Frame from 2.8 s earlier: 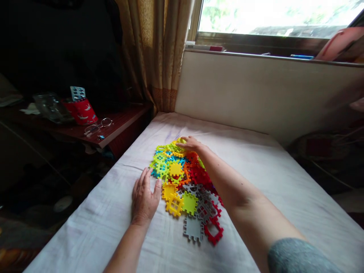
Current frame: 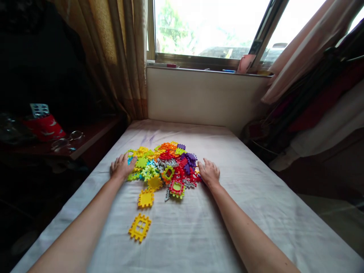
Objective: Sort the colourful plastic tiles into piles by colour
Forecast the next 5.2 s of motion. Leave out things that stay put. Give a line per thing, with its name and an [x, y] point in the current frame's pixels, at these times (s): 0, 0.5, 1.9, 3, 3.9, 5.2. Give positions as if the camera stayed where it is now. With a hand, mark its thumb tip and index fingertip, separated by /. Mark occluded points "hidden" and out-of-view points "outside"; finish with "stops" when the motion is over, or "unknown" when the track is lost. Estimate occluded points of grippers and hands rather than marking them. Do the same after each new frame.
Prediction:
heap of colourful plastic tiles: [164, 168] [163, 171] [167, 179] [168, 172] [173, 179] [178, 175]
left hand: [137, 156]/[131, 154] [154, 160]/[154, 155] [135, 175]/[132, 165] [172, 199]/[163, 175] [159, 140]/[159, 144] [183, 223]/[176, 186]
right hand: [197, 161]/[200, 157] [168, 158]/[168, 153] [157, 146]/[161, 146] [189, 189]/[186, 175] [203, 174]/[198, 171] [204, 183]/[200, 180]

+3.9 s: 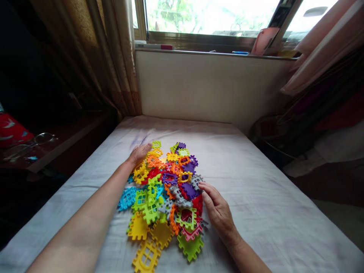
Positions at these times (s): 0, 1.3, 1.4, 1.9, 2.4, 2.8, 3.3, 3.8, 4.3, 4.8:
red open-frame tile: hidden hidden hidden hidden [198, 239] [185, 239] hidden [267, 272] hidden hidden
red plastic tile: hidden hidden hidden hidden hidden hidden [198, 206] [198, 206] [200, 209] [226, 201]
left hand: [150, 143]/[152, 146] [173, 266]/[166, 210] outside/[176, 218] [165, 230]/[167, 207] [155, 225]/[158, 207] [141, 215]/[144, 200] [158, 229]/[162, 211] [183, 255]/[189, 231] [168, 246]/[173, 226] [169, 249]/[175, 225]
right hand: [203, 194]/[197, 187] [204, 210]/[199, 201] [206, 210]/[200, 201] [203, 214]/[198, 211] [192, 228]/[193, 221] [191, 227]/[187, 215] [219, 209]/[216, 197] [227, 199]/[225, 190] [200, 209]/[198, 197] [220, 198]/[220, 189]

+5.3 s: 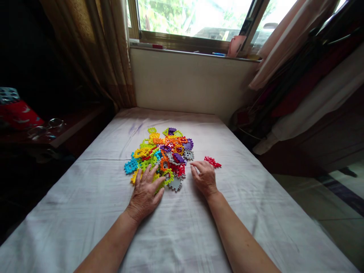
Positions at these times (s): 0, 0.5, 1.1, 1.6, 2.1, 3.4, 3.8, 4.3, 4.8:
red plastic tile: [180, 170] [178, 171] [210, 161] [211, 161] [211, 161] [211, 161] hidden hidden hidden
solid purple tile: [178, 159] [178, 159] [178, 159] [179, 159] [179, 160] [162, 167] stops
solid red tile: hidden hidden hidden hidden hidden [178, 158] [213, 155] [214, 159] [214, 159]
right hand: [193, 166]/[190, 164] [179, 170]/[180, 172] [217, 159]/[217, 158] [179, 163]/[179, 157] [177, 164]/[177, 157] [176, 162]/[178, 160] [210, 158]/[213, 156] [186, 172]/[183, 172] [183, 175]/[181, 174]

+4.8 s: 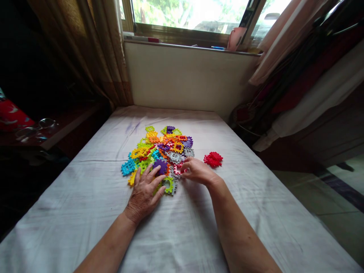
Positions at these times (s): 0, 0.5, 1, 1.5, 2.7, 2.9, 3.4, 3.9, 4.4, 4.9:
heap of colourful plastic tiles: [159, 158] [159, 158] [159, 158] [159, 158] [161, 164] [160, 165] stops
red open-frame tile: [177, 171] [212, 160] [213, 159] hidden hidden hidden hidden hidden hidden hidden
red plastic tile: hidden [180, 167] [181, 166] [211, 159] [215, 161] [215, 161] [215, 161] [215, 161] hidden hidden
red plastic tile: hidden hidden hidden hidden hidden hidden [136, 169] [154, 161] [216, 158] [215, 159]
left hand: [162, 187]/[166, 177] [162, 187]/[165, 178] [162, 187]/[166, 178] [162, 187]/[166, 178] [157, 178]/[157, 167] [152, 185]/[154, 176] [135, 173]/[136, 168] [142, 178]/[139, 166] [144, 179]/[144, 168] [140, 175]/[141, 172]
right hand: [183, 175]/[180, 174] [217, 161]/[217, 161] [182, 169]/[184, 169] [213, 163]/[215, 168] [180, 160]/[177, 159] [167, 161]/[163, 159] [152, 172]/[151, 168] [160, 160]/[158, 160] [221, 160]/[216, 154] [157, 152]/[157, 150]

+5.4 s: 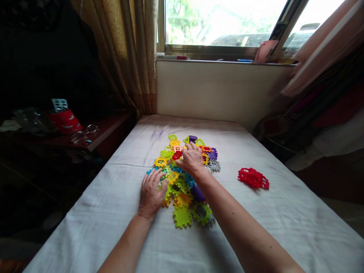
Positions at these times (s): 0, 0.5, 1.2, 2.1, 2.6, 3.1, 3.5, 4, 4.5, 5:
red plastic tile: [177, 155] [246, 167] [248, 172] [248, 172] hidden hidden hidden hidden hidden hidden
red plastic tile: hidden hidden hidden [195, 154] [220, 160] [253, 169] [245, 169] [246, 169] [246, 169] hidden
red plastic tile: hidden hidden hidden hidden hidden hidden [182, 156] [182, 156] [183, 155] [236, 156]
right hand: [176, 160]/[181, 153] [243, 169]/[248, 168] [192, 162]/[191, 160] [192, 155]/[195, 155] [225, 160]/[221, 159] [262, 170]/[256, 165] [249, 166]/[241, 162] [189, 161]/[184, 155] [186, 157]/[184, 157] [239, 158]/[235, 157]

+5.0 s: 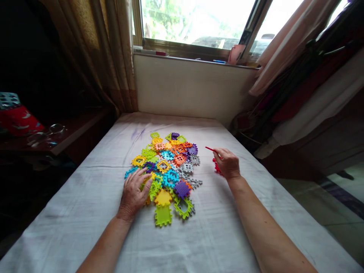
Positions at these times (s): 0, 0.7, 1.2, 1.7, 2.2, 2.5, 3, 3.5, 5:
red plastic tile: [212, 150] [220, 159] [220, 159] [220, 159] hidden hidden hidden hidden hidden
red plastic tile: hidden hidden [182, 148] [182, 152] [210, 152] [222, 159] stops
right hand: [214, 152]/[211, 151] [199, 159]/[194, 158] [182, 156]/[181, 155] [182, 155]/[182, 160] [210, 153]/[211, 156] [229, 159]/[229, 162] [191, 148]/[193, 141] [177, 157]/[177, 155] [176, 148]/[169, 144]

